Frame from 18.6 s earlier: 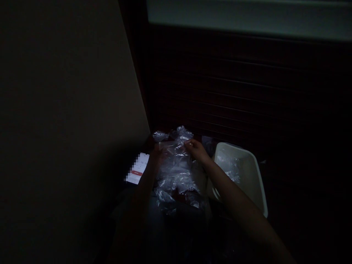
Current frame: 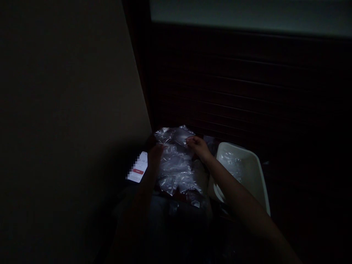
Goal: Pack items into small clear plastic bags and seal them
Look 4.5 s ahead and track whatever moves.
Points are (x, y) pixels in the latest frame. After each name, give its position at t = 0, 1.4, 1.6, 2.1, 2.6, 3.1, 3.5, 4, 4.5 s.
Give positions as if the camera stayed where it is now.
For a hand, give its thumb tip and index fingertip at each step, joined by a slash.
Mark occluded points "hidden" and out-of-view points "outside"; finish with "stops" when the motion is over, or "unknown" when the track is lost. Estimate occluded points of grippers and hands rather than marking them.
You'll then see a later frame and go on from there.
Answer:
clear plastic bag: (175, 143) (175, 156) (175, 156) (175, 155) (175, 154) (174, 151) stops
right hand: (187, 141)/(187, 141) (187, 144)/(185, 140) (188, 143)/(186, 141) (189, 141)/(187, 142) (186, 142)/(187, 143) (188, 139)/(188, 138) (187, 144)/(191, 138) (186, 144)/(185, 141) (186, 150)/(183, 141)

